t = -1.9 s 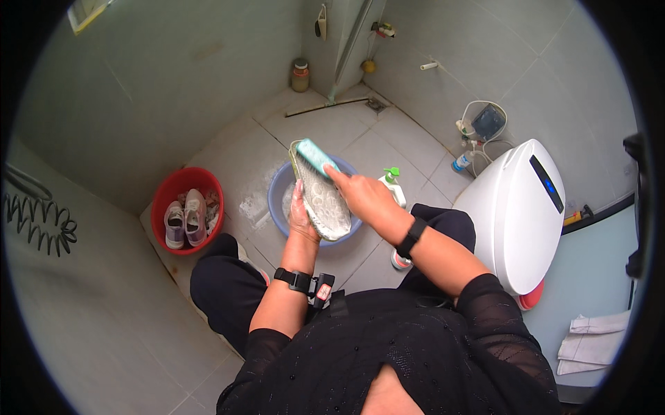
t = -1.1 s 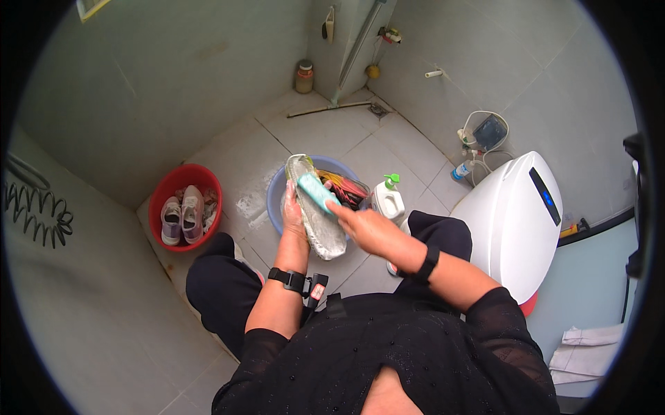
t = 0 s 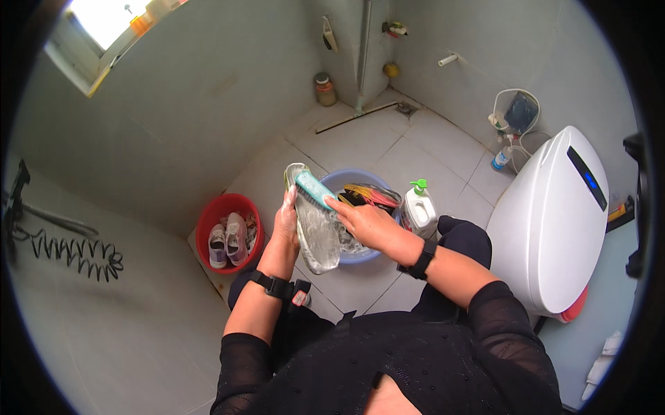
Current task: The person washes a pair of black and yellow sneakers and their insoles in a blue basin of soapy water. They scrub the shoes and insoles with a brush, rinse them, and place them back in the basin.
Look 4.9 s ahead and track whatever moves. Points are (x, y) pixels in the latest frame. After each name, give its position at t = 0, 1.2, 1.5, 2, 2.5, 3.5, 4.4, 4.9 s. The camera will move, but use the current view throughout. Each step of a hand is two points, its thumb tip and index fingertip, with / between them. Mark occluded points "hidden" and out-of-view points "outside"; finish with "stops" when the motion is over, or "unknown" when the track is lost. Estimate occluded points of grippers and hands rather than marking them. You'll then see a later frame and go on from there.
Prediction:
teal scrub brush: (325, 198) (342, 182) (334, 189) (352, 158) (340, 177) (349, 163) (342, 173) (342, 173)
pair of grey soapy insoles: (314, 221) (339, 218) (335, 215) (335, 206) (337, 211) (348, 214) (340, 205) (342, 204)
left hand: (294, 186)/(316, 186) (316, 188)/(329, 187) (314, 184)/(330, 185) (310, 175)/(337, 176) (314, 180)/(332, 180) (327, 181)/(342, 182) (314, 181)/(326, 178) (314, 180)/(326, 176)
right hand: (343, 217)/(330, 200) (350, 200)/(342, 181) (350, 209)/(341, 189) (361, 180)/(353, 159) (354, 203)/(344, 177) (357, 185)/(351, 163) (356, 198)/(346, 175) (357, 198)/(347, 175)

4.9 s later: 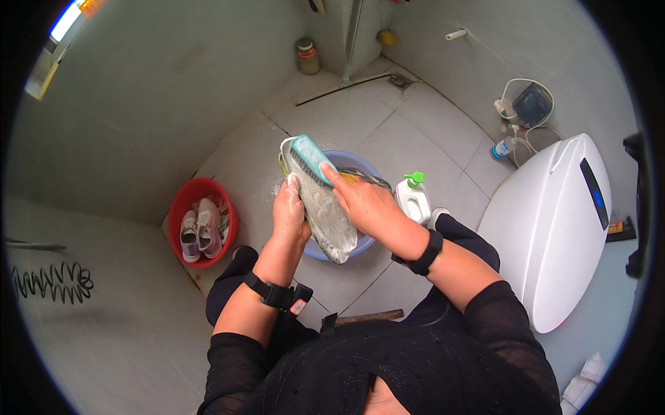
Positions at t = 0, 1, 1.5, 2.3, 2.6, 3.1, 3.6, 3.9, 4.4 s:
teal scrub brush: (322, 168) (322, 171) (318, 176) (334, 169) (335, 161) (317, 187) (312, 193) (313, 189) (321, 188)
pair of grey soapy insoles: (322, 202) (319, 201) (307, 194) (299, 179) (290, 170) (279, 170) (280, 172) (279, 169) (271, 166)
left hand: (288, 174)/(303, 167) (287, 174)/(301, 168) (275, 171)/(291, 165) (277, 166)/(299, 159) (277, 166)/(297, 153) (269, 166)/(286, 159) (270, 167)/(288, 161) (270, 167)/(288, 161) (260, 165)/(277, 158)
right hand: (340, 200)/(328, 170) (340, 204)/(328, 176) (338, 207)/(324, 178) (326, 187)/(330, 184) (334, 178)/(338, 170) (336, 211)/(321, 181) (333, 218)/(317, 187) (333, 218)/(317, 187) (337, 218)/(322, 186)

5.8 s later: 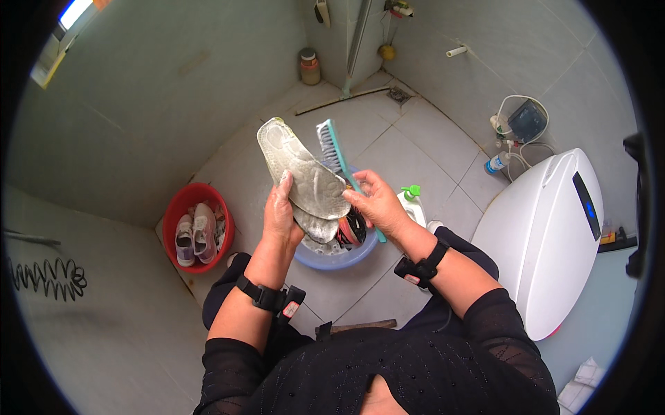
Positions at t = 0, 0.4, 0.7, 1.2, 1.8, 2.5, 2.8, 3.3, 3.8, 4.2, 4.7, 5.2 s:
teal scrub brush: (345, 171) (348, 176) (343, 175) (326, 175) (320, 189) (317, 213) (329, 179) (338, 171) (353, 163) (351, 170) (343, 167) (353, 157)
pair of grey soapy insoles: (302, 174) (301, 177) (291, 179) (282, 181) (268, 177) (244, 167) (278, 174) (292, 177) (324, 184) (323, 185) (322, 186) (326, 177)
left hand: (287, 171)/(302, 165) (279, 173)/(310, 159) (269, 169)/(299, 159) (259, 169)/(281, 156) (265, 168)/(275, 152) (248, 164)/(256, 148) (276, 169)/(288, 154) (289, 172)/(303, 156) (309, 182)/(325, 177) (330, 193)/(302, 161) (329, 192)/(292, 156) (318, 188)/(313, 174)
right hand: (345, 194)/(348, 183) (341, 198)/(342, 189) (342, 196)/(343, 186) (340, 205)/(327, 177) (332, 214)/(324, 184) (332, 236)/(322, 206) (340, 206)/(331, 178) (344, 192)/(346, 160) (347, 183)/(343, 180) (344, 190)/(336, 189) (347, 195)/(344, 187) (356, 186)/(357, 174)

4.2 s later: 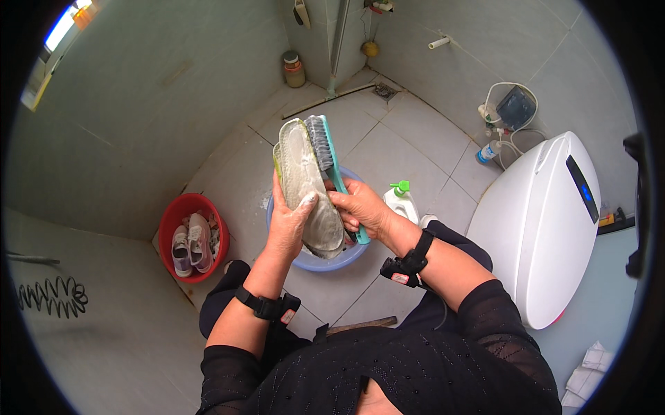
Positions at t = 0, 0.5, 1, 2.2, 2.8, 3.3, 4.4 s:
teal scrub brush: (335, 171) (326, 169) (335, 158) (339, 167) (314, 179) stops
pair of grey soapy insoles: (308, 189) (307, 189) (310, 181) (313, 200) (304, 210) stops
left hand: (314, 197)/(286, 166) (313, 195)/(275, 162) (303, 192)/(298, 178) (301, 191)/(307, 176) (282, 184)/(314, 185) (276, 183)/(307, 183) (273, 182)/(303, 183)
right hand: (329, 193)/(320, 192) (332, 197)/(329, 189) (340, 187)/(341, 175) (330, 194)/(331, 188) (331, 201)/(316, 175) (326, 210)/(312, 181) (325, 210)/(311, 184)

